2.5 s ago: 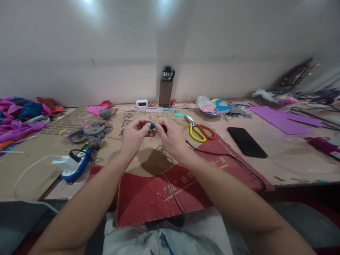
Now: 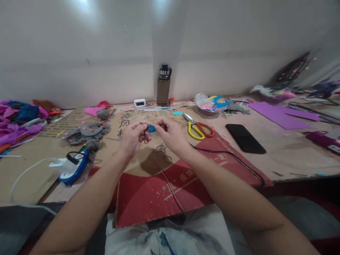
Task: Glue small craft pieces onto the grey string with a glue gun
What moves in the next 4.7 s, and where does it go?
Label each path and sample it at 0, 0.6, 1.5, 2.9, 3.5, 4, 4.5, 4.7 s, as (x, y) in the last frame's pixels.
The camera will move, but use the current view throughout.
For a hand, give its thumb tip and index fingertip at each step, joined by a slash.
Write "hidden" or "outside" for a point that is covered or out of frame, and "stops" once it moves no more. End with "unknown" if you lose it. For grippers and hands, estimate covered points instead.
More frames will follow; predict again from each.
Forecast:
small blue craft piece: (151, 129) (152, 131) (146, 125) (146, 123) (131, 115) (133, 114) (132, 116) (134, 117)
grey string: (162, 149) (162, 151) (162, 150) (160, 150) (161, 168) (149, 158) stops
blue glue gun: hidden hidden hidden hidden (172, 134) (166, 130) (170, 115) (167, 111)
left hand: (149, 126)/(150, 126) (152, 128)/(151, 131) (146, 123)/(146, 125) (147, 121)/(145, 122) (128, 113)/(128, 114) (131, 115)/(131, 113) (130, 115)/(130, 114) (133, 116)/(131, 115)
right hand: (156, 126)/(156, 129) (156, 129)/(156, 131) (156, 128)/(153, 129) (154, 126)/(153, 132) (138, 155)/(141, 156) (171, 134)/(173, 133) (169, 126)/(169, 122) (165, 125)/(163, 117)

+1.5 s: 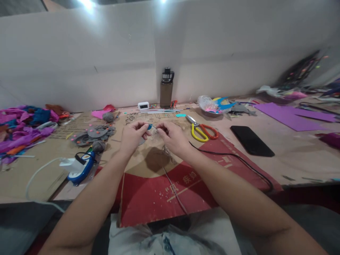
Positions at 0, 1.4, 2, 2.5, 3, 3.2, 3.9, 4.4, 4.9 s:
small blue craft piece: (150, 127) (150, 125) (135, 117) (137, 116) stops
grey string: (165, 152) (164, 152) (165, 169) (152, 159) stops
blue glue gun: hidden hidden (175, 135) (169, 132) (173, 116) (169, 113) (158, 121) stops
left hand: (149, 124)/(149, 126) (150, 123)/(149, 124) (133, 115)/(132, 116) (135, 117)/(135, 116) (134, 117)/(134, 117) (137, 119)/(135, 118) stops
right hand: (159, 129)/(157, 131) (157, 128)/(157, 133) (142, 156)/(145, 157) (175, 136)/(177, 135) (172, 128)/(172, 124) (168, 127)/(166, 119) (159, 131)/(157, 127) stops

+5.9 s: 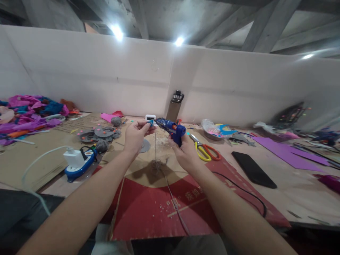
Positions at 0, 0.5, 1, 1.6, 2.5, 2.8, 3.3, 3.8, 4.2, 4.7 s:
small blue craft piece: (151, 123) (154, 125) (162, 131) (166, 134) (168, 135) (168, 136) (168, 136) (167, 138) (167, 142) (164, 143)
grey string: (158, 166) (156, 167) (159, 165) (163, 164) (164, 164) (164, 163) stops
left hand: (151, 123)/(149, 124) (153, 125)/(153, 124) (160, 131)/(161, 130) (166, 133)/(164, 134) (167, 135)/(166, 134) (168, 135)/(166, 134) (167, 133)/(168, 134) (166, 130)/(167, 136) (167, 141)/(169, 140) (165, 141)/(165, 143)
right hand: (170, 139)/(169, 135) (174, 140)/(175, 139) (165, 134)/(171, 131) (172, 131)/(172, 136) (173, 131)/(173, 137) (172, 132)/(172, 137) (173, 132)/(174, 137) (172, 134)/(173, 139) (170, 138)/(169, 140) (168, 139)/(167, 141)

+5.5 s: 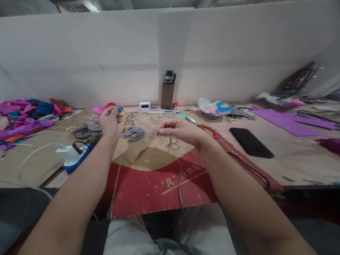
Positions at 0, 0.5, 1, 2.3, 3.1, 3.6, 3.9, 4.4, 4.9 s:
small blue craft piece: (120, 110) (137, 113) (142, 115) (140, 112) (139, 114) stops
grey string: (172, 145) (170, 159) (168, 153) stops
blue glue gun: hidden (169, 122) (169, 122) (171, 126) (161, 111) stops
left hand: (117, 108)/(116, 108) (136, 111)/(134, 112) (141, 113)/(139, 114) (138, 110)/(137, 110) (138, 112)/(136, 113) (139, 113)/(138, 114) stops
right hand: (159, 131)/(158, 135) (153, 145)/(137, 127) (162, 216)/(159, 207) (175, 131)/(176, 131) (161, 123)/(159, 118) stops

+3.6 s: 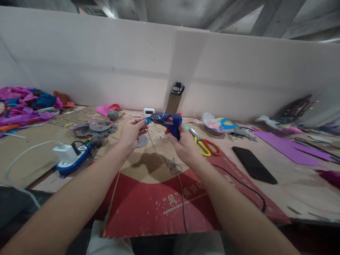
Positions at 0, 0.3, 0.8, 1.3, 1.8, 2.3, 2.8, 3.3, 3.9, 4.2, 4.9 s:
small blue craft piece: (148, 121) (149, 122) (149, 122) (148, 121) (147, 120) (148, 120) (149, 122) (148, 121) (146, 119) (150, 122) (162, 129)
blue glue gun: (169, 121) (169, 121) (169, 121) (169, 121) (170, 121) (170, 122) (170, 122) (170, 122) (172, 120) (170, 132) (169, 135)
left hand: (148, 120)/(145, 120) (149, 120)/(146, 121) (150, 120)/(147, 121) (148, 120)/(146, 121) (147, 119)/(144, 120) (147, 119)/(144, 119) (149, 119)/(146, 121) (147, 119)/(145, 120) (146, 119)/(142, 119) (148, 121)/(146, 122) (160, 130)/(158, 129)
right hand: (169, 134)/(167, 126) (169, 134)/(167, 124) (169, 134)/(166, 126) (169, 134)/(167, 125) (169, 134)/(168, 126) (170, 134)/(168, 127) (169, 134)/(167, 126) (170, 134)/(168, 126) (170, 133)/(170, 125) (171, 140)/(172, 137) (165, 131)/(165, 132)

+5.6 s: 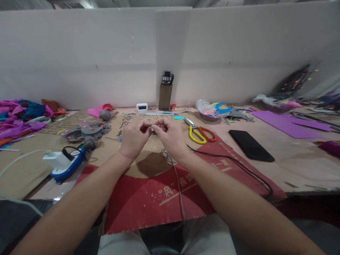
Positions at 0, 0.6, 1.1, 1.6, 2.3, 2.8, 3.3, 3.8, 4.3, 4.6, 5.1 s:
right hand: (154, 126)/(154, 127) (154, 125)/(153, 126) (154, 126)/(153, 128) (157, 126)/(157, 128) stops

